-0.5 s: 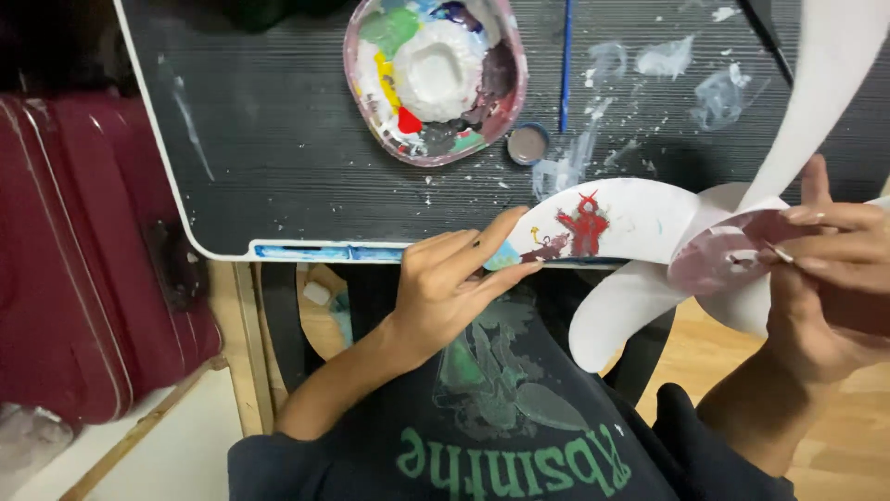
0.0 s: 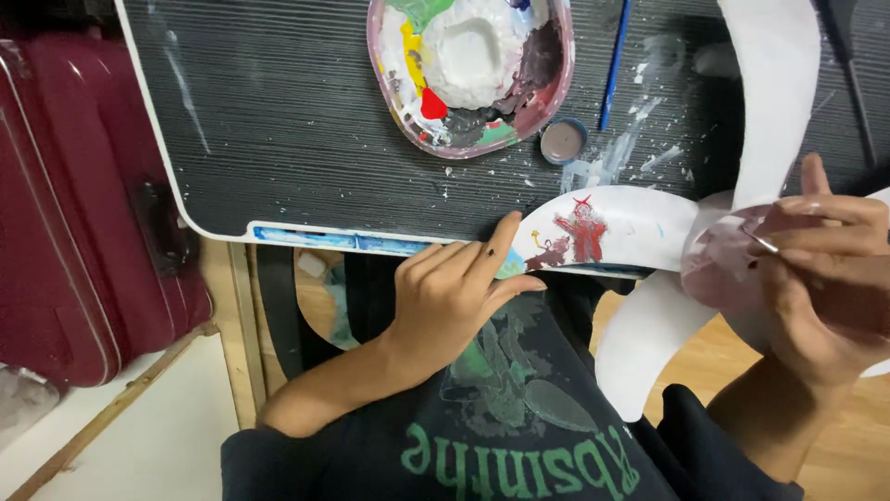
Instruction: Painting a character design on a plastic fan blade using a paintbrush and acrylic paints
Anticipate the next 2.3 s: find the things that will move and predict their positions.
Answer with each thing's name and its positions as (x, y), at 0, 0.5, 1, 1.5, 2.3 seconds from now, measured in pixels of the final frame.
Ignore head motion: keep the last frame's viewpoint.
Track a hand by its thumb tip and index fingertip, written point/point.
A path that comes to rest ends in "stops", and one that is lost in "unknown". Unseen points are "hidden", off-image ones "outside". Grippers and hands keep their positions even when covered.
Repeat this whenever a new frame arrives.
thin detail paintbrush: (763, 244) (761, 224) (715, 211) (643, 159) (690, 209)
left hand: (546, 281)/(516, 220) (547, 271)/(519, 205) (481, 241)/(448, 250) (380, 200)/(408, 186) (489, 245)/(478, 213)
right hand: (776, 252)/(778, 257) (774, 250)/(781, 239) (736, 215)/(741, 223) (663, 163)/(668, 162) (720, 213)/(709, 235)

